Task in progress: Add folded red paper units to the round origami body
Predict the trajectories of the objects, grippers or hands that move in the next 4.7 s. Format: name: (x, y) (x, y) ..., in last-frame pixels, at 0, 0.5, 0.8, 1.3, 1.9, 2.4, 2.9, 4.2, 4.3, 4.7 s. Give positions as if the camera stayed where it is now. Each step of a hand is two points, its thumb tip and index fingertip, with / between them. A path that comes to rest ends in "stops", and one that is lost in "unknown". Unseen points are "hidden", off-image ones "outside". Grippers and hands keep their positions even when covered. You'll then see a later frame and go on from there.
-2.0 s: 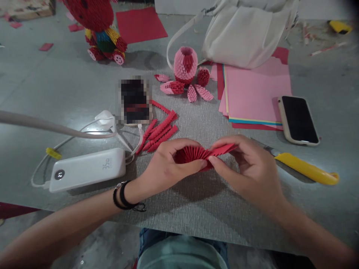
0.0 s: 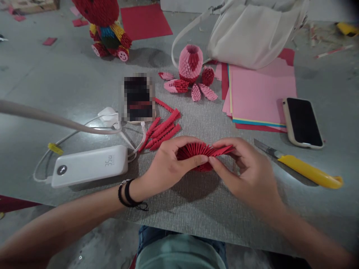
short strip of folded red paper units: (222, 151) (222, 151) (227, 144) (223, 148) (221, 148) (222, 149) (222, 147) (225, 150) stops
left hand: (212, 160)/(206, 148) (212, 161)/(207, 148) (208, 156)/(203, 141) (211, 157)/(204, 141) (212, 159)/(207, 146) (211, 156)/(207, 145) (211, 160)/(205, 146) (211, 160)/(201, 140) (210, 160)/(201, 140) (214, 162)/(202, 144)
right hand: (212, 158)/(212, 148) (211, 158)/(215, 151) (219, 149)/(224, 136) (217, 153)/(217, 145) (213, 159)/(216, 147) (209, 158)/(213, 148) (212, 155)/(216, 147) (221, 152)/(219, 145) (221, 151)/(219, 145) (218, 155)/(217, 146)

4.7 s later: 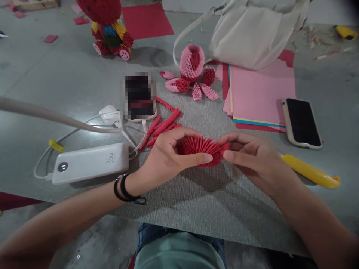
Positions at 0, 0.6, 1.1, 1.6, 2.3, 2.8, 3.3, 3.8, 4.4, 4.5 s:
left hand: (215, 159)/(203, 142) (213, 158)/(204, 142) (216, 161)/(208, 148) (216, 161)/(206, 147) (209, 159)/(206, 145) (212, 156)/(206, 143) (215, 161)/(208, 149) (215, 160)/(209, 143) stops

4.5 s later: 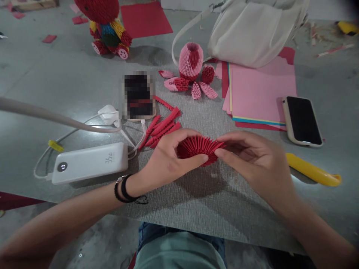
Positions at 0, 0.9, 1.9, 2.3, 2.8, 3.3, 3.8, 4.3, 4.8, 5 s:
round red origami body: (197, 151) (200, 152) (197, 151) (198, 151) (199, 153) (200, 155) (200, 158) (200, 157) (201, 160) (200, 161)
left hand: (211, 157)/(205, 141) (209, 151)/(206, 135) (213, 156)/(208, 139) (212, 158)/(206, 139) (213, 161)/(208, 141) (215, 162)/(209, 141) (216, 166)/(210, 145) (215, 166)/(208, 139) (213, 169)/(209, 144) (213, 169)/(209, 144)
right hand: (215, 150)/(216, 144) (222, 145)/(225, 140) (212, 150)/(215, 147) (213, 150)/(213, 151) (213, 151)/(214, 149) (212, 151)/(212, 151) (211, 154)/(214, 156) (211, 151)/(211, 151) (207, 155)/(206, 155) (206, 154)/(206, 157)

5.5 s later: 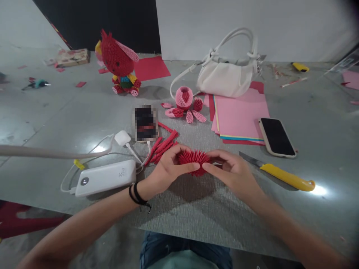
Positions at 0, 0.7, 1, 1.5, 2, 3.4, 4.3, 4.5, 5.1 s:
round red origami body: (194, 162) (196, 168) (197, 165) (205, 205) (201, 195) (196, 174) (196, 180) (197, 180) (195, 178)
long strip of folded red paper units: (167, 152) (167, 152) (167, 152) (167, 152) (187, 156) (219, 148) (212, 156) stops
left hand: (201, 165)/(192, 156) (202, 165)/(200, 165) (200, 162)/(199, 161) (215, 206)/(213, 203) (212, 189)/(208, 191) (206, 174)/(203, 174) (206, 179)/(203, 178) (207, 178)/(204, 176) (206, 176)/(200, 179)
right hand: (202, 163)/(204, 161) (199, 163)/(200, 163) (201, 164)/(202, 160) (189, 155)/(182, 150) (199, 159)/(198, 162) (214, 156)/(213, 148) (210, 163)/(207, 156) (210, 163)/(207, 156) (207, 163)/(207, 158)

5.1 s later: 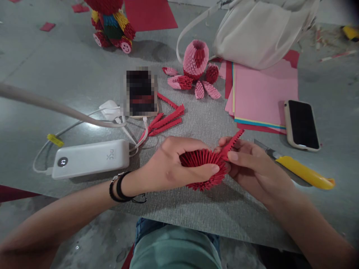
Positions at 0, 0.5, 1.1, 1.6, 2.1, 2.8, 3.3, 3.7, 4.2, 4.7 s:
round red origami body: (203, 169) (202, 168) (203, 168) (201, 165) (203, 160) (200, 158) (198, 159) (200, 159) (205, 160) (205, 163)
long strip of folded red paper units: (232, 143) (231, 144) (232, 144) (245, 138) (256, 131) (252, 135) (250, 142) (253, 133) (244, 136) (237, 141)
left hand: (220, 168)/(210, 171) (217, 167)/(208, 171) (215, 168)/(209, 169) (215, 166)/(207, 166) (216, 169)/(208, 163) (213, 164)/(207, 157) (210, 162)/(208, 160) (215, 161)/(209, 158) (216, 158)/(210, 153) (219, 167)/(210, 160)
right hand: (223, 152)/(221, 145) (222, 154)/(220, 146) (221, 155)/(220, 145) (216, 160)/(224, 148) (219, 154)/(226, 149) (217, 156)/(222, 149) (214, 158)/(219, 151) (221, 149)/(230, 141) (224, 150)/(231, 138) (224, 151)/(226, 141)

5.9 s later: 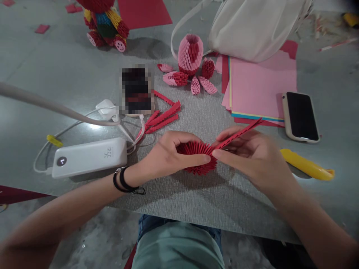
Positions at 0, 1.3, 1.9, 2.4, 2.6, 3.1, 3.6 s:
long strip of folded red paper units: (237, 134) (231, 134) (235, 132) (229, 136) (241, 127) (225, 136) (227, 134)
left hand: (211, 162)/(205, 157) (213, 156)/(206, 152) (211, 155)/(203, 149) (207, 159)/(206, 158) (210, 157)/(208, 153) (211, 154)/(203, 155) (212, 154)/(205, 155)
right hand: (210, 155)/(218, 141) (212, 148)/(218, 139) (214, 148)/(221, 135) (208, 153)/(216, 144) (221, 139)/(228, 131) (215, 143)/(220, 135) (214, 148)/(223, 133)

